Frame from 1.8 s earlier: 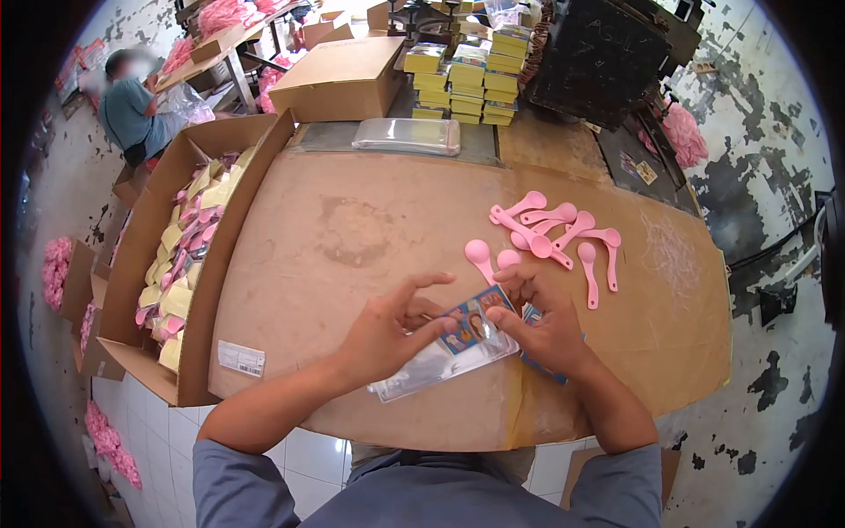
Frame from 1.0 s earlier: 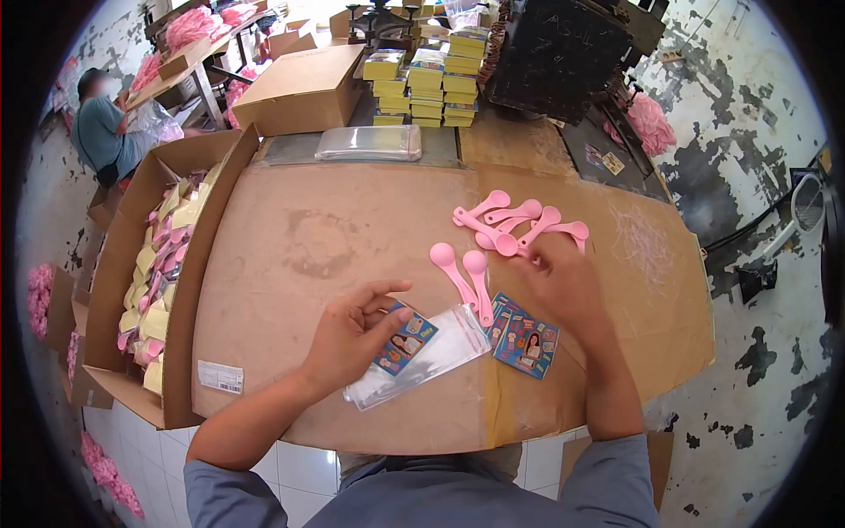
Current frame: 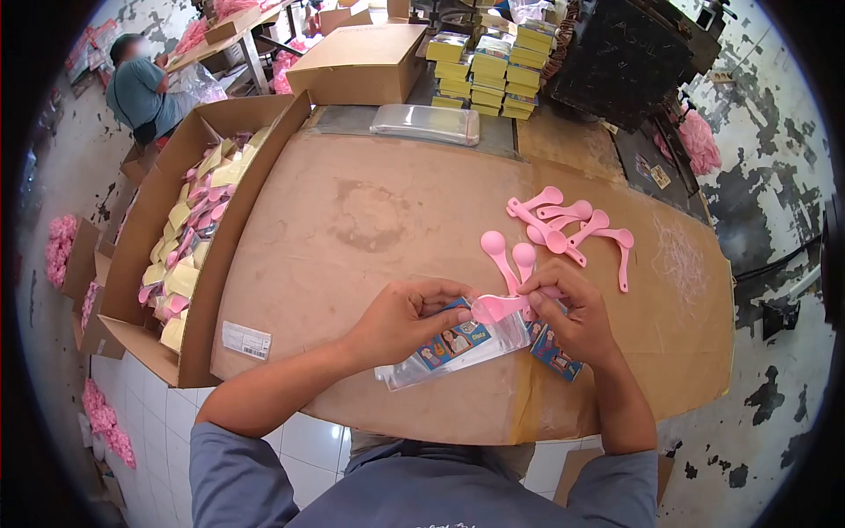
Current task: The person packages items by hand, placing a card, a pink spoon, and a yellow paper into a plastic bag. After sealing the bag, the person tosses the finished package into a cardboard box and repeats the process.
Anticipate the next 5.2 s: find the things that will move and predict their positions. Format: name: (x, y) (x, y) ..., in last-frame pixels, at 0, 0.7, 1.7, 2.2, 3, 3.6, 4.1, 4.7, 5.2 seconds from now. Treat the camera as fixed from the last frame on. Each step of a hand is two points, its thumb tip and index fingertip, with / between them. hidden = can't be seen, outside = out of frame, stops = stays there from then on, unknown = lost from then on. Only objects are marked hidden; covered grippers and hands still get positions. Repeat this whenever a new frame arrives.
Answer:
blue picture card with yellow back: (452, 338) (449, 347) (460, 356) (469, 362) (461, 366) (463, 365) (471, 345) (483, 336) (487, 334)
clear plastic bag: (442, 342) (457, 344) (480, 326) (472, 349) (465, 355) (466, 357) (471, 339) (484, 330) (487, 333)
pink plastic spoon: (507, 305) (500, 326) (511, 329) hidden hidden hidden (467, 386) (474, 375) (479, 372)
left hand: (464, 315)/(474, 298) (469, 326)/(475, 309) (475, 350)/(494, 297) (467, 318)/(488, 299) (465, 329)/(473, 285) (467, 326)/(479, 285) (460, 293)/(467, 257) (465, 301)/(473, 285) (460, 304)/(474, 293)
right hand: (533, 300)/(525, 291) (525, 313)/(515, 304) (528, 329)/(523, 319) (495, 311)/(498, 292) (489, 314)/(494, 291) (656, 269)/(647, 270) (651, 266)/(655, 242) (509, 310)/(502, 299) (519, 304)/(509, 298)

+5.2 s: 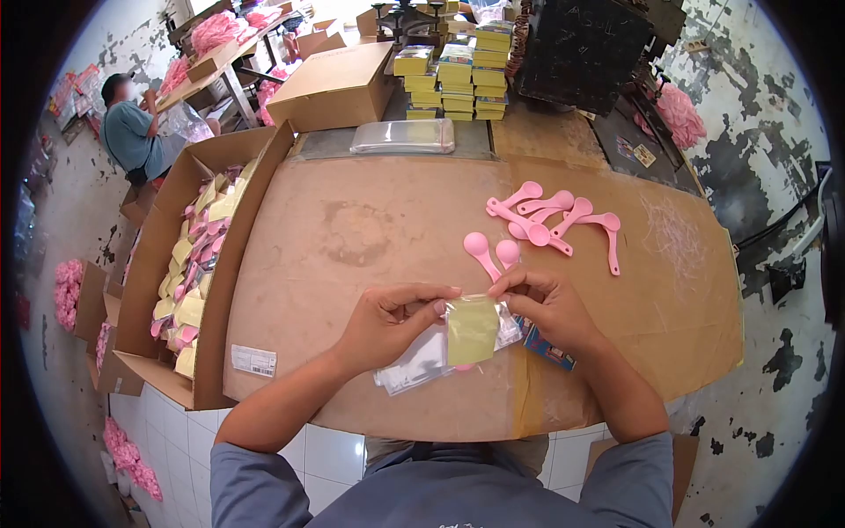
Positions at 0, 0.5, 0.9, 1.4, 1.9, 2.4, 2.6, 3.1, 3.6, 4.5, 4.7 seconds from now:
blue picture card with yellow back: (471, 331) (470, 333) (465, 320) (197, 187) hidden hidden hidden hidden hidden hidden hidden
clear plastic bag: (471, 330) (470, 336) (465, 322) (204, 184) hidden hidden hidden hidden hidden hidden hidden
pink plastic spoon: (463, 367) (463, 372) (463, 358) (223, 174) hidden hidden hidden hidden hidden hidden hidden
blue picture card with yellow back: (549, 348) (549, 348) (549, 348) (549, 348) (554, 329) (498, 343) (500, 343) (496, 324) (495, 321) (445, 353) (437, 351)
clear plastic bag: (428, 356) (428, 356) (428, 356) (428, 356) (453, 347) (443, 341) (436, 337) (427, 357) (431, 357) (434, 358) (428, 356)
left hand: (442, 305)/(455, 294) (443, 307)/(454, 296) (436, 290)/(446, 274) (229, 206)/(257, 180) (451, 321)/(446, 308) (436, 302)/(432, 298) (428, 292)/(425, 280) (457, 327)/(456, 286) (460, 327)/(458, 282) (455, 323)/(462, 300) (451, 313)/(458, 299)
right hand: (500, 299)/(489, 294) (495, 305)/(487, 296) (487, 324)/(478, 292) (567, 301)/(566, 268) (572, 313)/(569, 297) (508, 333)/(502, 325) (510, 329)/(503, 318) (514, 313)/(508, 294) (512, 316)/(507, 298) (532, 285)/(525, 273) (613, 248)/(619, 223)

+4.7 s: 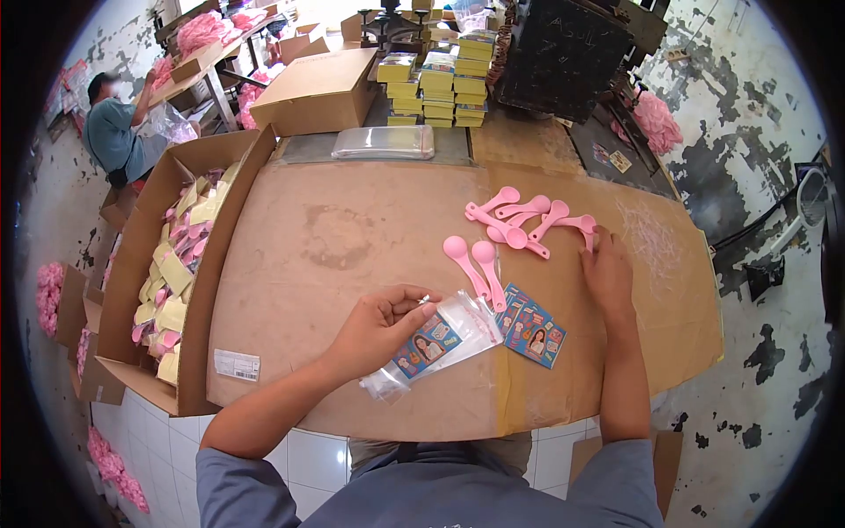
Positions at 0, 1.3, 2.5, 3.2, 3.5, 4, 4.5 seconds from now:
blue picture card with yellow back: (425, 346) (398, 371) (346, 398) (387, 363) (400, 355) (418, 351) (449, 330)
clear plastic bag: (416, 351) (407, 367) (397, 365) (408, 346) (415, 337) (424, 337) (449, 323)
pink plastic spoon: (589, 234) (395, 370) (381, 411) (391, 393) (411, 385) (425, 384) (447, 368)
left hand: (433, 313)/(440, 300) (437, 332)/(452, 321) (422, 325)/(430, 292) (421, 316)/(429, 280) (420, 306)/(426, 270) (414, 300)/(424, 275) (427, 307)/(435, 297)
right hand: (589, 250)/(595, 226) (452, 330)/(409, 306) (448, 302)/(439, 287) (666, 248)/(663, 249) (679, 263)/(685, 229) (451, 327)/(442, 304) (470, 307)/(464, 298)

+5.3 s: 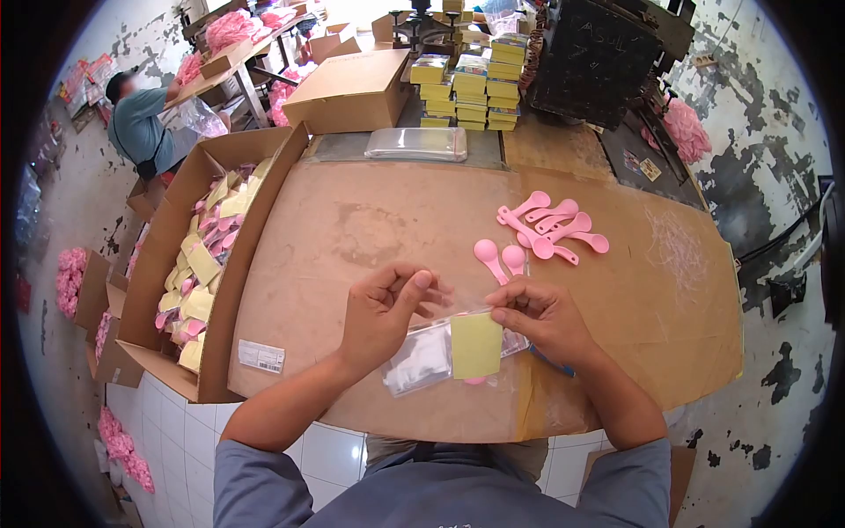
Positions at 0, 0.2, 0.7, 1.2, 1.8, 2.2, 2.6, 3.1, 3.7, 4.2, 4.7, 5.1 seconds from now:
blue picture card with yellow back: (475, 345) (478, 341) (473, 347) (474, 351) (477, 339) (479, 340) (481, 339) (479, 339) (475, 309) hidden hidden hidden
clear plastic bag: (475, 333) (476, 327) (473, 327) (472, 331) (477, 333) (479, 338) (481, 342) (479, 342) (475, 313) hidden hidden hidden
pink plastic spoon: (474, 379) (475, 377) (466, 381) (470, 385) (470, 375) (475, 375) (477, 378) (473, 379) (482, 352) hidden hidden hidden
blue picture card with yellow back: (555, 354) (555, 354) (555, 354) (555, 354) (555, 354) (555, 354) (555, 354) (555, 354) (555, 354) (559, 344) (561, 337) (552, 345)
clear plastic bag: (429, 358) (429, 358) (429, 358) (429, 358) (429, 358) (429, 358) (429, 358) (429, 358) (429, 358) (429, 358) (456, 349) (457, 348)
left hand: (429, 284)/(438, 274) (460, 316)/(470, 297) (436, 291)/(449, 294) (441, 292)/(448, 285) (457, 314)/(467, 301) (452, 315)/(467, 304) (455, 312)/(467, 303) (456, 309)/(467, 301) (463, 324)/(465, 294) (394, 253)/(391, 226) (457, 328)/(454, 320) (454, 321)/(456, 314)
right hand: (495, 316)/(488, 306) (498, 313)/(490, 300) (497, 320)/(488, 308) (495, 321)/(484, 308) (502, 313)/(494, 301) (509, 311)/(498, 304) (507, 315)/(498, 307) (504, 318)/(496, 303) (503, 320)/(492, 303) (567, 321)/(570, 299) (573, 329)/(572, 312) (543, 337)/(536, 328)

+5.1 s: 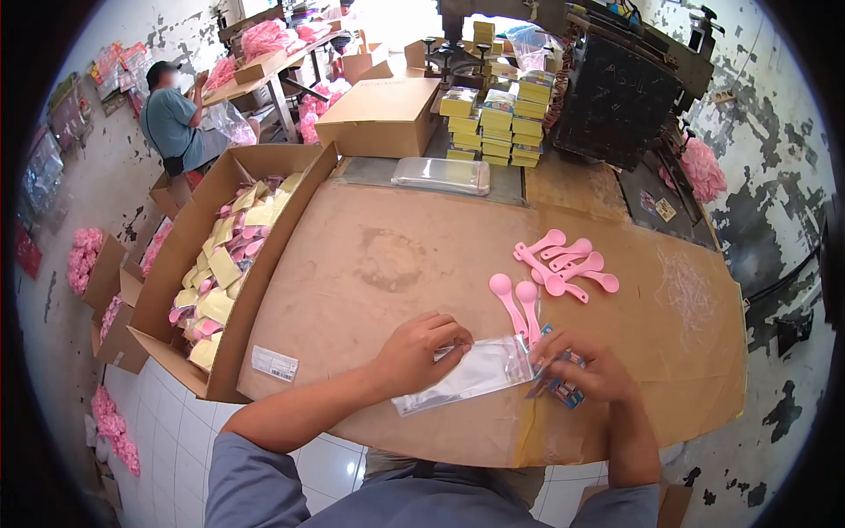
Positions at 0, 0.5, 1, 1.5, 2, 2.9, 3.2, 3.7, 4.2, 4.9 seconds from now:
blue picture card with yellow back: (554, 378) (516, 391) (516, 390) (518, 346) (492, 357) (503, 363) (497, 370) (468, 377) (453, 356) (461, 374)
clear plastic bag: (466, 374) (453, 376) (458, 375) (455, 374) (451, 374) (455, 381) (453, 384) (441, 389) (433, 373) (446, 380)
pink plastic spoon: (510, 302) (510, 302) (510, 302) (510, 302) (510, 302) (510, 302) (510, 302) (510, 302) (503, 295) (504, 342)
left hand: (465, 349)/(467, 343) (451, 343)/(455, 337) (462, 342)/(469, 340) (470, 347)/(473, 343) (465, 337)/(468, 336) (469, 358)/(478, 330) (470, 366)/(483, 338) (475, 372)/(485, 336) (463, 343)/(469, 314) (473, 360)/(482, 337)
right hand: (547, 370)/(541, 361) (516, 383)/(508, 375) (516, 380)/(510, 369) (528, 351)/(531, 339) (519, 366)/(509, 357) (519, 359)/(513, 335) (512, 367)/(508, 342) (488, 376)/(487, 347) (520, 312)/(524, 299) (536, 334)/(523, 318)

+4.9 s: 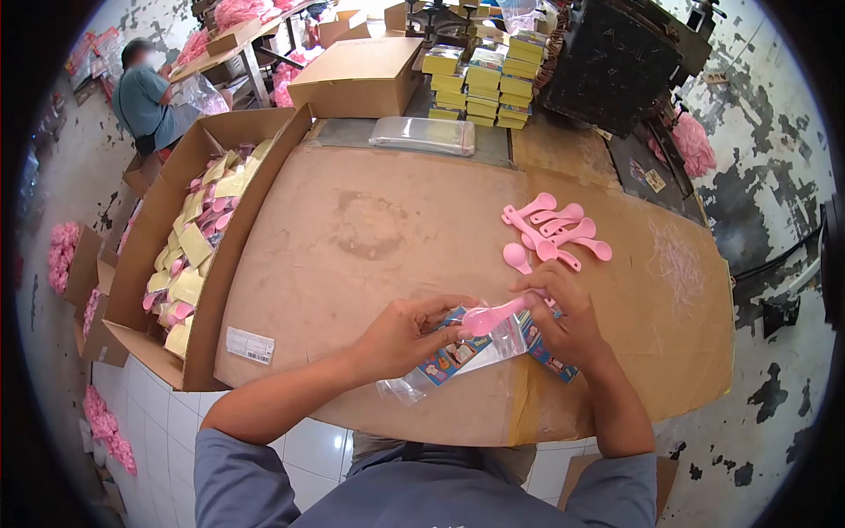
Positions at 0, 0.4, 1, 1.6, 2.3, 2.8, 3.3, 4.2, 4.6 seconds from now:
blue picture card with yellow back: (452, 350) (450, 368) (504, 336) (504, 359) (473, 366) (469, 373) (476, 340) (482, 329) (482, 332)
clear plastic bag: (438, 360) (445, 368) (501, 324) (502, 339) (475, 352) (473, 363) (477, 330) (483, 308) (483, 315)
pink plastic spoon: (499, 314) (451, 361) (496, 318) hidden hidden hidden hidden hidden hidden
left hand: (464, 333)/(472, 307) (468, 348)/(482, 332) (487, 355)/(506, 309) (489, 331)/(505, 287) (483, 329)/(494, 281) (481, 328)/(494, 285) (467, 304)/(472, 261) (465, 304)/(471, 292) (461, 305)/(472, 295)
right hand: (532, 304)/(518, 287) (512, 339)/(487, 281) (534, 312)/(527, 299) (517, 304)/(520, 286) (513, 304)/(521, 287) (586, 266)/(593, 263) (700, 296)/(712, 264) (507, 310)/(499, 291) (508, 309)/(504, 297)

